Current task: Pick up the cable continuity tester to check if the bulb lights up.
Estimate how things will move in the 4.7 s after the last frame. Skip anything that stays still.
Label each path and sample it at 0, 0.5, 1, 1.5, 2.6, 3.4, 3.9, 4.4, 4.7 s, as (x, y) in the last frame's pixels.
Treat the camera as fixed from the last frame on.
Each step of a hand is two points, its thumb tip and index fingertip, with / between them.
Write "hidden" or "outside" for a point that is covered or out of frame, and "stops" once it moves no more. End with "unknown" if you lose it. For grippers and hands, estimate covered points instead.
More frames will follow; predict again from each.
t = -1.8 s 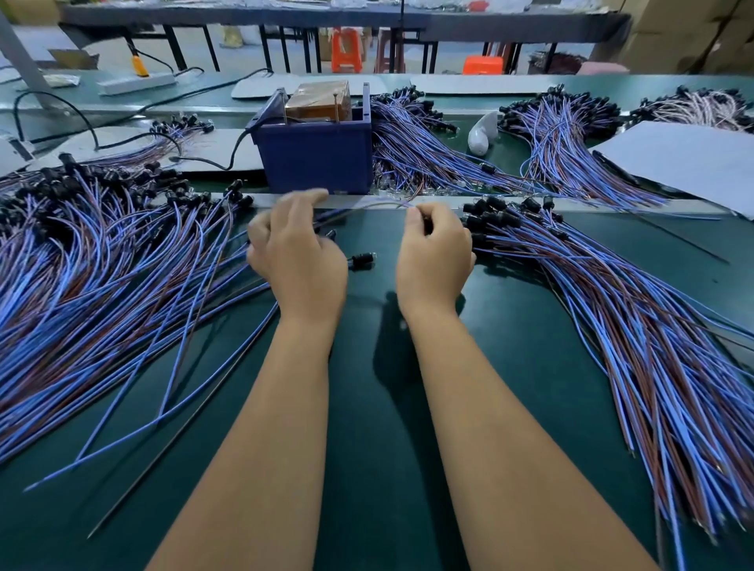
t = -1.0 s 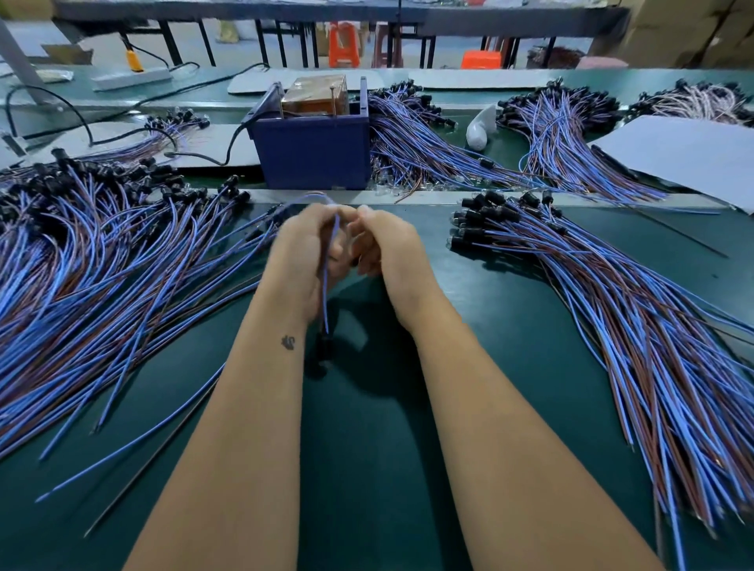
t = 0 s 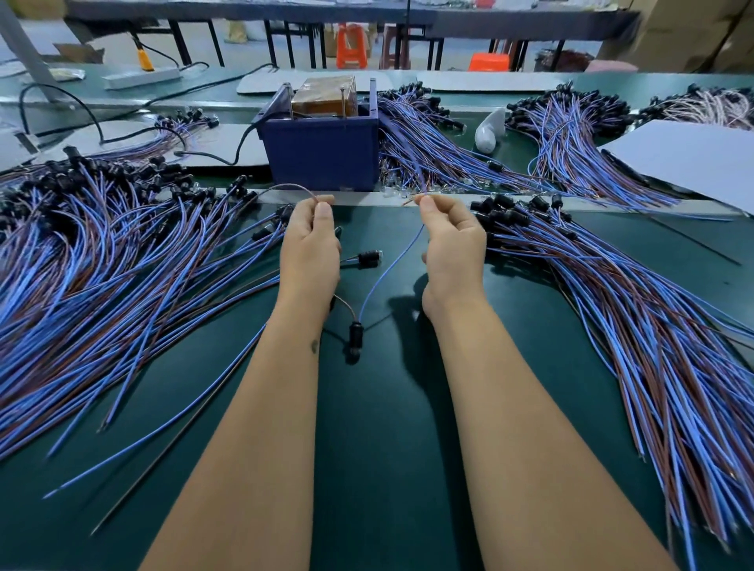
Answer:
blue and brown cable with bulb socket: (416, 235) (406, 255) (396, 244) (394, 242) (391, 207) (389, 212) stops
left hand: (319, 210)/(342, 207) (376, 225)/(390, 233) (319, 205)/(340, 205) (310, 214)/(325, 205) (300, 216)/(319, 211) stops
right hand: (422, 202)/(416, 203) (409, 212)/(397, 217) (404, 206)/(393, 205) (409, 204)/(400, 202) (395, 213)/(385, 214) (393, 218)/(383, 221) (391, 218)/(384, 221) (393, 220)/(384, 225) (396, 225)/(387, 228)

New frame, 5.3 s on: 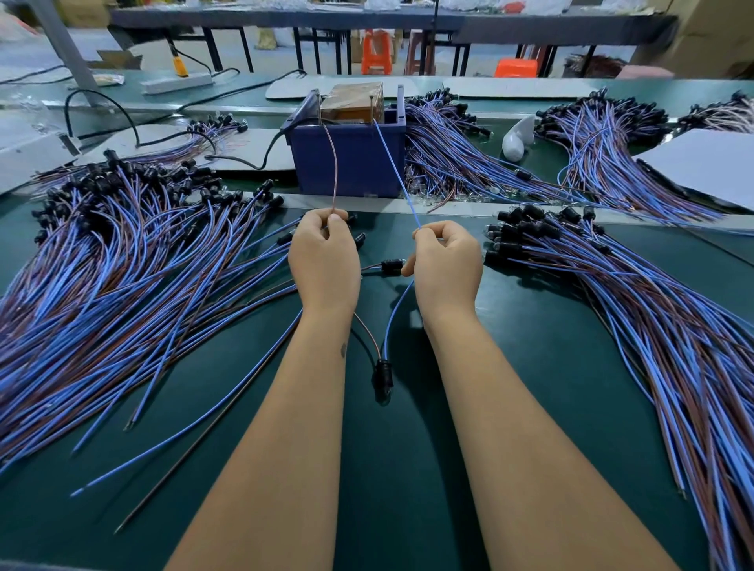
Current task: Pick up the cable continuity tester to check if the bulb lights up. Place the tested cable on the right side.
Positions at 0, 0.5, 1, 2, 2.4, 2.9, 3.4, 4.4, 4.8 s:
blue and brown cable with bulb socket: (418, 226) (411, 226) (412, 226) (382, 259) (402, 220) (673, 243) (680, 390) (652, 348) (652, 348)
blue and brown cable with bulb socket: (227, 317) (227, 317) (227, 317) (227, 317) (227, 317) (227, 317) (227, 317) (238, 301) (291, 277)
left hand: (329, 220)/(348, 216) (324, 223)/(343, 218) (330, 222)/(349, 217) (385, 216)/(404, 222) (358, 196)/(366, 203) (578, 303)/(605, 293) (506, 282)/(534, 269) (362, 247)/(370, 235) (343, 223)/(373, 240)
right hand: (424, 237)/(412, 242) (420, 237)/(407, 241) (422, 238)/(407, 240) (385, 233)/(377, 240) (407, 266)/(426, 284) (592, 187)/(586, 180) (604, 234)/(582, 223) (401, 250)/(400, 254) (390, 247)/(387, 252)

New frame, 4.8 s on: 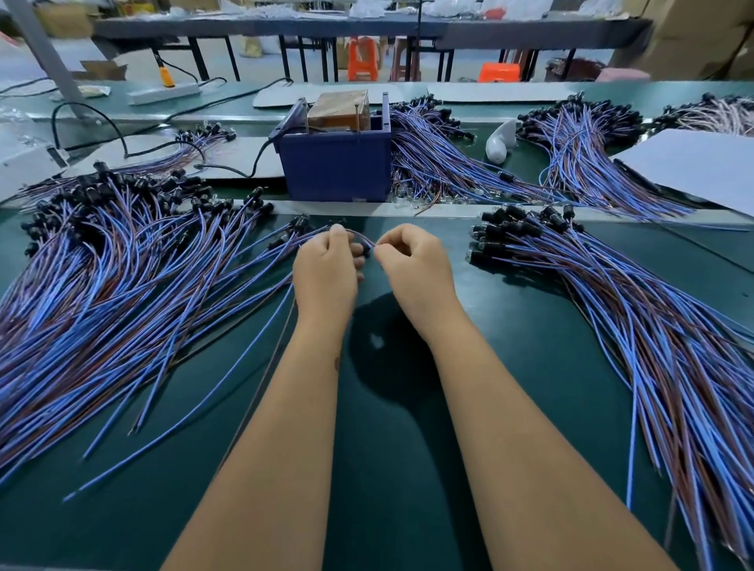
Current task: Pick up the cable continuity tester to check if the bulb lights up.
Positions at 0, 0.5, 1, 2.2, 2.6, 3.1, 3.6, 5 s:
blue and brown cable with bulb socket: (283, 280) (330, 223) (380, 233) (376, 256) (346, 277) (330, 261) (318, 255) (315, 254)
left hand: (332, 227)/(362, 243) (359, 242)/(368, 246) (423, 279)/(426, 297) (375, 237)/(394, 235) (335, 231)/(357, 231) (322, 230)/(334, 233) (307, 232)/(318, 229) (305, 232)/(318, 236)
right hand: (378, 250)/(376, 254) (382, 230)/(371, 250) (391, 241)/(386, 234) (377, 250)/(365, 256) (394, 235)/(388, 242) (396, 231)/(388, 236) (390, 235)/(377, 239) (391, 231)/(377, 234)

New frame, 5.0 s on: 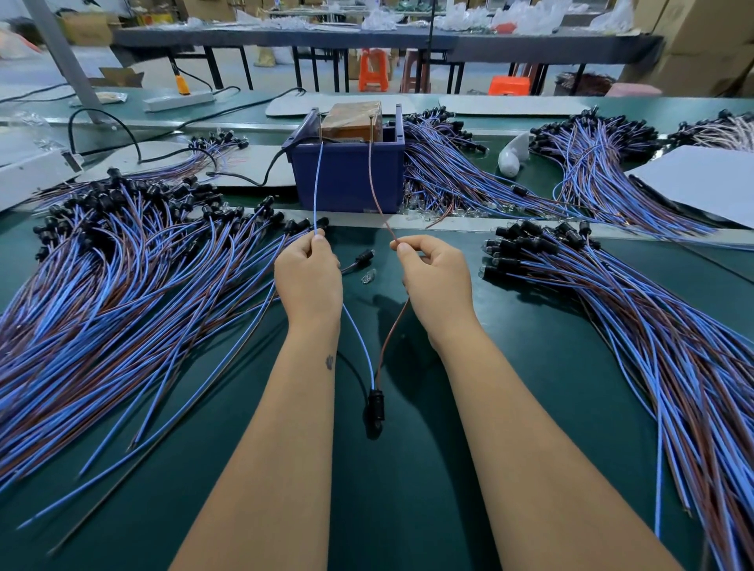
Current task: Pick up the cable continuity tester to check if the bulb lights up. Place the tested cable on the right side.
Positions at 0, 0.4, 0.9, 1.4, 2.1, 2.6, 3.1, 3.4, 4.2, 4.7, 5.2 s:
blue and brown cable with bulb socket: (328, 268) (328, 268) (327, 267) (327, 268) (365, 234) (446, 240) (660, 351) (680, 348) hidden hidden hidden
blue and brown cable with bulb socket: (259, 307) (259, 307) (259, 307) (259, 307) (259, 307) (259, 307) (259, 307) (259, 307) (251, 323) (308, 250) (393, 244)
left hand: (316, 243)/(329, 248) (316, 242)/(330, 248) (315, 243)/(327, 247) (316, 244)/(330, 248) (344, 219)/(355, 220) (417, 226)/(447, 247) (492, 333)/(538, 297) (386, 281)/(397, 252) (357, 271)/(366, 246) (326, 243)/(344, 229) (385, 241)/(390, 228)
right hand: (403, 245)/(389, 247) (407, 246)/(393, 248) (406, 243)/(389, 243) (406, 243)/(390, 242) (374, 253)/(376, 277) (486, 209)/(485, 193) (639, 254)/(597, 239) (567, 244)/(551, 215) (384, 263)/(382, 262) (409, 260)/(401, 260) (405, 228)/(393, 267)

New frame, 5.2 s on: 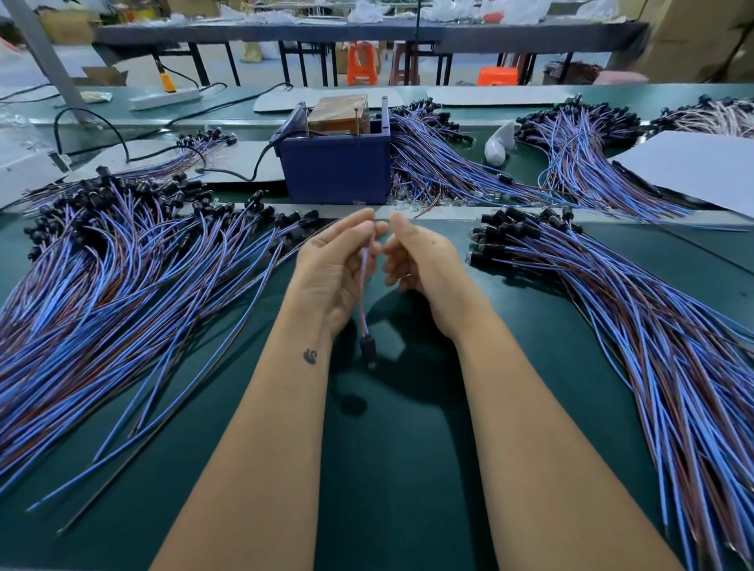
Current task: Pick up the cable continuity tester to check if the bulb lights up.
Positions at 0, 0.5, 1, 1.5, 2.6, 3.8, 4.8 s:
blue and brown cable with bulb socket: (371, 224) (373, 231) (383, 235) (427, 251) (413, 253) (394, 249) (388, 254)
left hand: (372, 229)/(375, 216) (402, 268)/(384, 250) (389, 230)/(385, 229) (374, 230)/(390, 238) (328, 229)/(343, 206) (314, 229)/(314, 209) (308, 229)/(309, 212)
right hand: (390, 216)/(380, 254) (387, 245)/(382, 251) (386, 242)/(378, 247) (434, 242)/(424, 231) (415, 226)/(410, 224) (399, 229)/(392, 225) (391, 233)/(383, 229)

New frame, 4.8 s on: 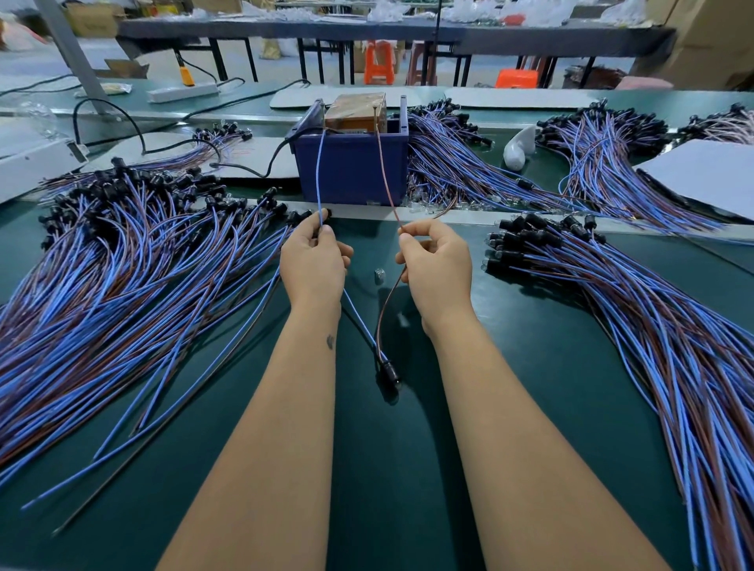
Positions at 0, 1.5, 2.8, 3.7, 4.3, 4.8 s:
blue and brown cable with bulb socket: (403, 259) (400, 264) (434, 252) (429, 254) (373, 257) (382, 233)
left hand: (320, 229)/(322, 211) (318, 229)/(321, 215) (325, 228)/(329, 211) (326, 229)/(330, 211) (368, 222)/(387, 221) (350, 199)/(361, 204)
right hand: (406, 236)/(398, 232) (403, 246)/(394, 248) (438, 232)/(435, 227) (432, 232)/(425, 225) (394, 239)/(386, 239) (384, 249)/(382, 254)

